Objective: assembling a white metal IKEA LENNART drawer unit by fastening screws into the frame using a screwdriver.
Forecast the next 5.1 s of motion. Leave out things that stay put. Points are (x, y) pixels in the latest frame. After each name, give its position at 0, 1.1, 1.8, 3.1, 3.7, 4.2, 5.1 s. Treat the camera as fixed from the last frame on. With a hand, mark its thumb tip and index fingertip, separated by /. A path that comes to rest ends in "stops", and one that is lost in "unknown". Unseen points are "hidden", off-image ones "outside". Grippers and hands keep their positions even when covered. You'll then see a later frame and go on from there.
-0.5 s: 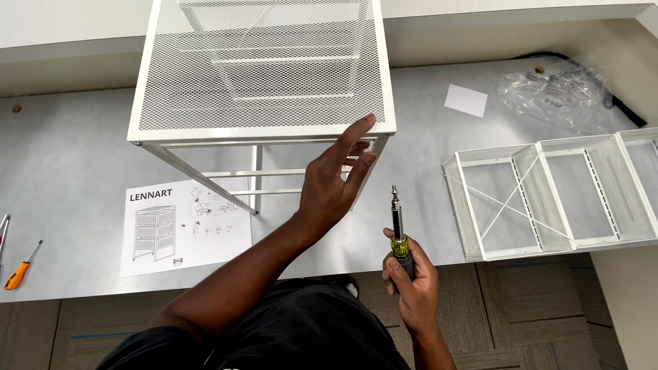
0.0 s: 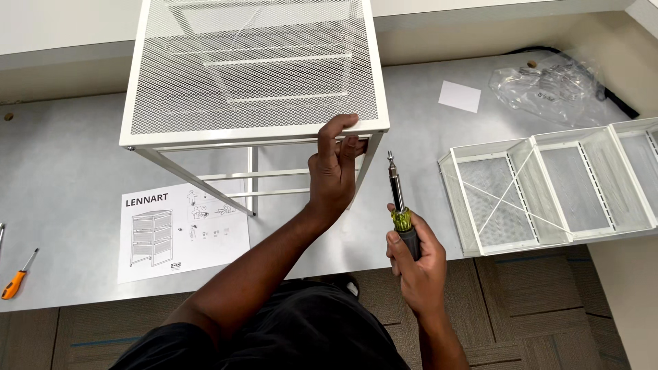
yellow and black screwdriver: (401, 214) (407, 203) (408, 207) (402, 191) (394, 168) (384, 166) (354, 183)
white metal frame with mesh top: (255, 100) (255, 100) (255, 100) (255, 100) (255, 100) (233, 102) (203, 113)
small silver screw: (390, 155) (391, 142) (395, 143) hidden hidden hidden hidden
left hand: (351, 139)/(351, 120) (353, 147)/(359, 129) (368, 169)/(364, 145) (382, 131)/(396, 128) (393, 107)/(384, 114) (373, 89)/(354, 75) (318, 131)/(311, 113)
right hand: (392, 232)/(392, 204) (392, 221)/(415, 205) (389, 228)/(422, 220) (387, 208)/(412, 204) (382, 185)/(404, 181) (374, 182)/(395, 180) (346, 203)/(366, 193)

